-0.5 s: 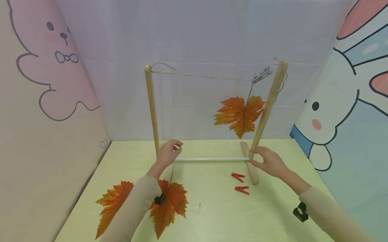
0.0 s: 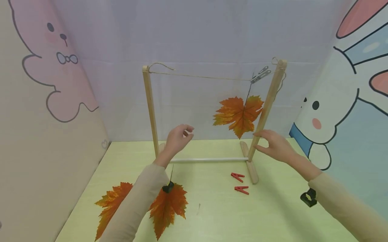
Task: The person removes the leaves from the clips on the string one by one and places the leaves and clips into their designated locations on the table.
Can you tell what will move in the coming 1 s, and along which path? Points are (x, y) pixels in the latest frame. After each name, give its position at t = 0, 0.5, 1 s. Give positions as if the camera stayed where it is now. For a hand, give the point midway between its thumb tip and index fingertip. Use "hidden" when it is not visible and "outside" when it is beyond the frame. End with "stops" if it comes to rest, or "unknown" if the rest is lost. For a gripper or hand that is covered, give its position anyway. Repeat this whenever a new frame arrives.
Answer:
left hand: (192, 132) (202, 122) (218, 112)
right hand: (253, 141) (257, 123) (260, 103)

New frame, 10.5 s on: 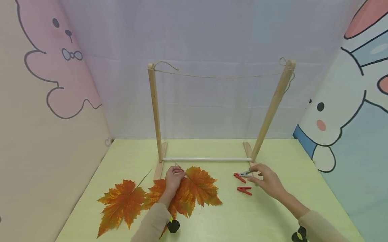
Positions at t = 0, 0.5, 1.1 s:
gray clothespin: (247, 174) (248, 182) (245, 192)
right hand: (248, 175) (249, 182) (245, 191)

